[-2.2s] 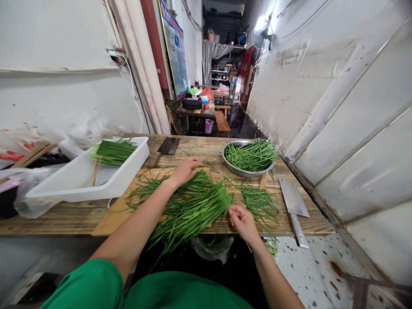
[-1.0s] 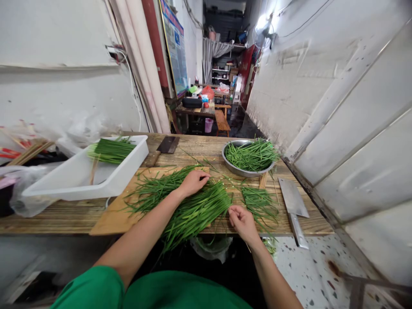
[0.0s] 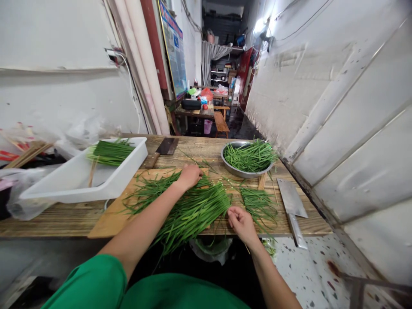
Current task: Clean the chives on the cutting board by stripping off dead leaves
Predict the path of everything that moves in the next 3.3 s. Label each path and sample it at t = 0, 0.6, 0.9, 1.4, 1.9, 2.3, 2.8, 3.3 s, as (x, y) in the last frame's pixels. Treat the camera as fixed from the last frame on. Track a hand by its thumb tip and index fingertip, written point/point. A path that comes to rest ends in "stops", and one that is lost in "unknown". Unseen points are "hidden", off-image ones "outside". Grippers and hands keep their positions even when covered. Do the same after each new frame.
left hand: (203, 178)/(204, 179) (211, 180)/(212, 182) (210, 181)/(211, 183) (210, 181)/(211, 183) (206, 185)/(212, 183) (197, 175)/(195, 176) (207, 181)/(208, 181) (208, 180)/(210, 181)

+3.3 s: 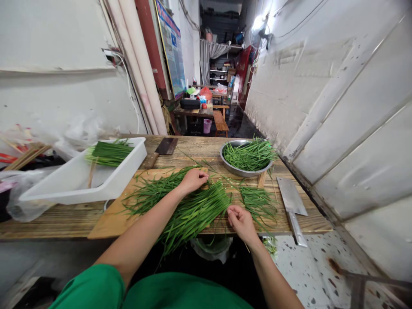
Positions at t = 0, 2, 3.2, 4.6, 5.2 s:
left hand: (207, 179)/(209, 180) (180, 177)/(185, 178) (206, 173)/(206, 176) (211, 178)/(212, 181) (212, 180)/(212, 181)

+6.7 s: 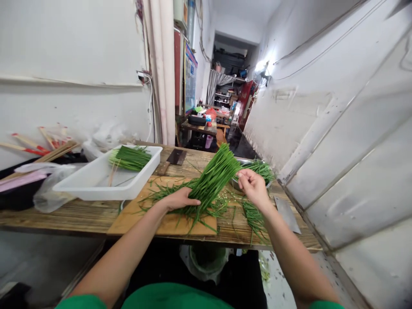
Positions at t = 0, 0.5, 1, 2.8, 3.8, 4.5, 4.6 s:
bamboo skewer threaded with chives: (212, 179) (254, 161) (257, 175) (179, 200) (173, 198) (182, 190) (180, 201)
steel cleaver with metal handle: (288, 216) (288, 216) (288, 216) (288, 216) (291, 213) (224, 213) (238, 204)
pile of loose long chives: (169, 191) (190, 195) (179, 197) (199, 172) stops
left hand: (201, 203)/(200, 203) (188, 215)/(188, 186) (203, 223)/(209, 188) (175, 199)/(182, 183) (209, 205)/(208, 186) (204, 195)/(203, 173) (212, 201)/(208, 181)
right hand: (240, 174)/(238, 178) (275, 172)/(272, 172) (282, 186)/(280, 188) (205, 205)/(203, 207) (292, 225)/(299, 225) (228, 228)/(225, 228) (239, 219)/(235, 218)

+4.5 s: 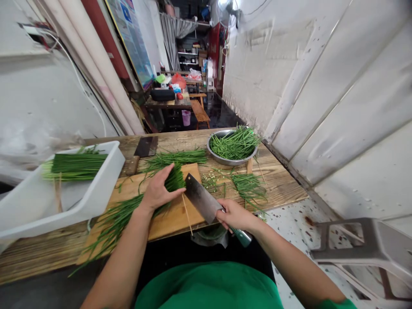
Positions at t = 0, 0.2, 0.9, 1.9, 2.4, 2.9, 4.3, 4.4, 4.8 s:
bamboo skewer threaded with chives: (158, 189) (159, 201) (159, 201) (159, 201) (159, 201) (160, 201) (182, 191) (183, 190) (170, 194)
steel cleaver with metal handle: (209, 204) (222, 189) (196, 190) (191, 185) (217, 190) (232, 192) (227, 195) (223, 195) (201, 194)
left hand: (184, 189)/(175, 165) (195, 191)/(186, 170) (195, 188)/(190, 176) (195, 189)/(191, 177) (197, 191)/(189, 174) (196, 199)/(192, 207) (181, 216)/(174, 181) (187, 206)/(181, 179) (188, 194)/(186, 182)
right hand: (218, 215)/(214, 216) (227, 202)/(224, 202) (207, 202)/(206, 199) (204, 198)/(202, 192) (229, 201)/(227, 200) (238, 205)/(235, 207) (236, 210)/(234, 214) (233, 212)/(230, 215) (213, 206)/(211, 206)

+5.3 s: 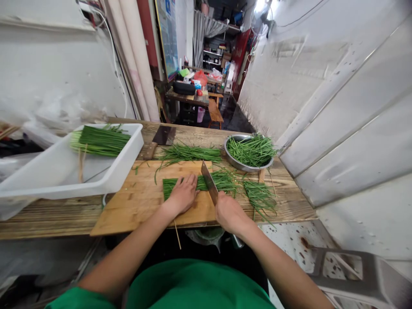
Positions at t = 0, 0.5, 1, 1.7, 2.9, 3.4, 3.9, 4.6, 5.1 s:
bamboo skewer threaded with chives: (185, 185) (185, 185) (185, 185) (189, 181) hidden (195, 160) (205, 165) (187, 141) (81, 109)
steel cleaver with metal handle: (211, 188) (207, 175) (299, 197) (296, 193) hidden (291, 194) stops
handful of cut chive tips: (223, 180) (223, 180) (223, 180) (223, 180) (251, 152) hidden hidden hidden hidden
left hand: (199, 189)/(199, 178) (198, 189)/(198, 178) (174, 207)/(161, 221) (177, 222)/(173, 230) unknown
right hand: (221, 209)/(219, 202) (214, 188)/(214, 185) (298, 214)/(303, 210) (288, 201)/(295, 199) (248, 158)/(249, 158) (235, 195)/(231, 190) (235, 190)/(230, 197) (204, 154)/(203, 157) (94, 120)/(96, 124)

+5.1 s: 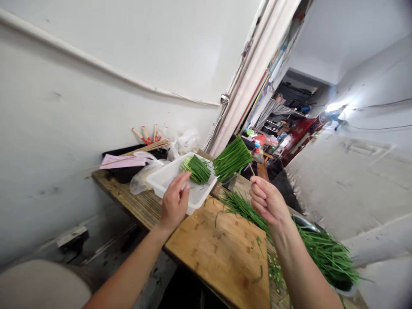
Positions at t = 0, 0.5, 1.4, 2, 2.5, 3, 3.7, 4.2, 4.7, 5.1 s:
bamboo skewer threaded with chives: (232, 160) (251, 161) (276, 176) (211, 161) (202, 167) (206, 164) (206, 164) (206, 164) (206, 164) hidden
left hand: (192, 190)/(194, 178) (214, 178)/(218, 172) (235, 190)/(238, 186) (220, 238)/(227, 234) (223, 236)/(227, 227) (219, 241)/(222, 231) (307, 296)/(300, 271) (272, 226)/(276, 208) unknown
right hand: (257, 180)/(253, 181) (296, 191)/(294, 192) (343, 221)/(345, 224) (226, 168)/(223, 169) (190, 175)/(187, 172) unknown

